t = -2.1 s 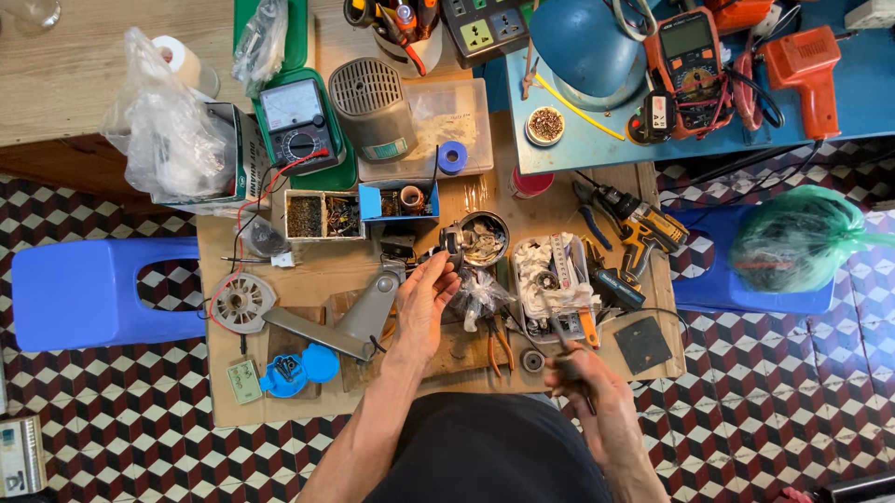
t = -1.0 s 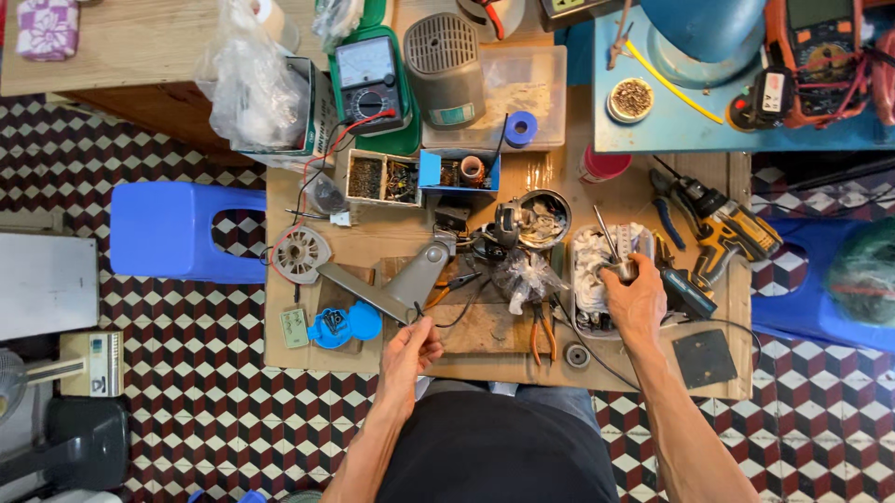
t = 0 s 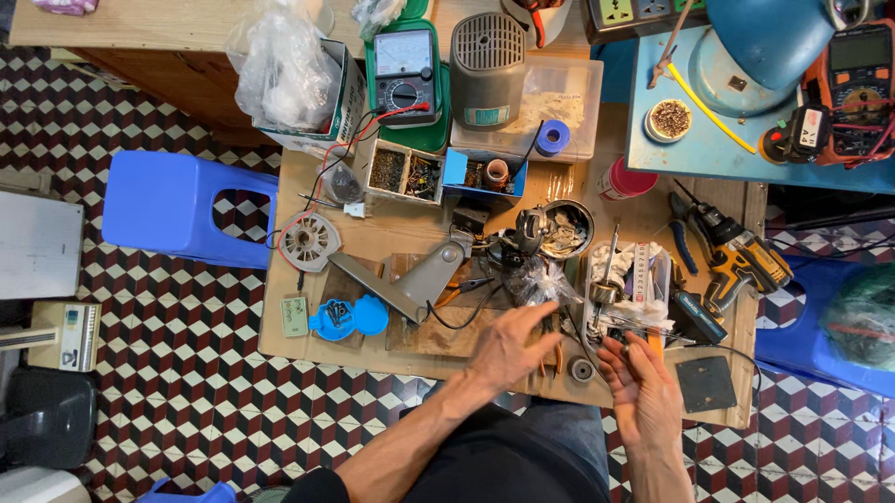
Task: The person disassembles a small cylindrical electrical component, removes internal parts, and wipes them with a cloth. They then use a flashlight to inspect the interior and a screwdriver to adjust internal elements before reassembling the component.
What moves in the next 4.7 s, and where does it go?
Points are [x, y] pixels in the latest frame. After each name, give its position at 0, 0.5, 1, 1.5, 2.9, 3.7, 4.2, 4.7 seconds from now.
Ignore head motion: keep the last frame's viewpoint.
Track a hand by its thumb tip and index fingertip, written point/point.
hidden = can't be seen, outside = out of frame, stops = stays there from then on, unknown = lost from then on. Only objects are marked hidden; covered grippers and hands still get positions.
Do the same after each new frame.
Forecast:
left hand: [563, 336]/[559, 299] [432, 263]/[423, 238] [467, 250]/[457, 224] [571, 277]/[571, 242] [545, 280]/[558, 279] [749, 431]/[738, 426] [777, 437]/[763, 426] [768, 360]/[786, 359]
right hand: [638, 350]/[630, 336] [630, 362]/[617, 353] [629, 376]/[624, 362] [688, 219]/[688, 213] [773, 361]/[705, 312] outside outside outside

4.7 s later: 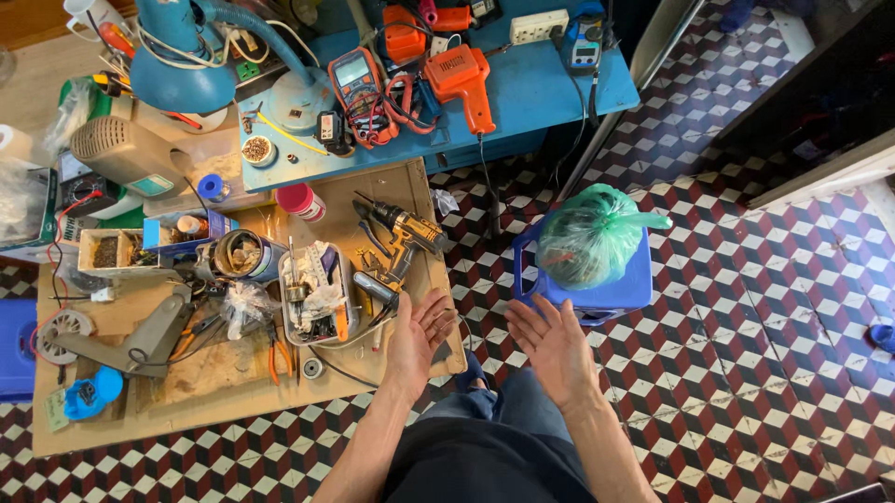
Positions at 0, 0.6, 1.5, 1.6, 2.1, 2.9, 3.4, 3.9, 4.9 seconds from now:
small stained white cloth: [323, 300] [323, 300] [323, 300] [323, 300] [323, 300] [323, 300] [323, 300] [331, 304] [346, 310]
left hand: [402, 296]/[444, 294] [398, 287]/[443, 282] [426, 274]/[424, 264] [408, 301]/[412, 286] [332, 378]/[360, 329] [277, 352]/[296, 344] [288, 293]/[268, 289] [289, 315]/[270, 305] [222, 311]/[279, 309]
right hand: [569, 303]/[532, 296] [543, 290]/[513, 292] [489, 230]/[474, 240] [466, 245]/[456, 260] [417, 257]/[402, 293] [387, 265]/[373, 290] [413, 280]/[403, 294] [312, 287]/[311, 298] [364, 292]/[374, 286]

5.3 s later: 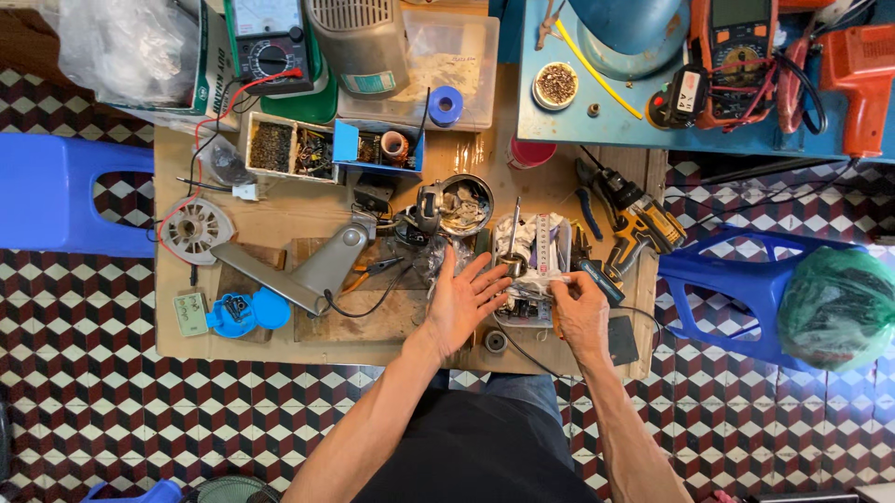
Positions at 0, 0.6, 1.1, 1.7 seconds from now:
small stained white cloth: [536, 284] [523, 290] [522, 289] [514, 291]
left hand: [447, 249]/[488, 255] [465, 264]/[491, 274] [490, 281]/[504, 286] [501, 279]/[499, 276]
right hand: [558, 282]/[558, 284] [529, 286]/[534, 285] [537, 280]/[538, 280] [536, 326]/[535, 321]

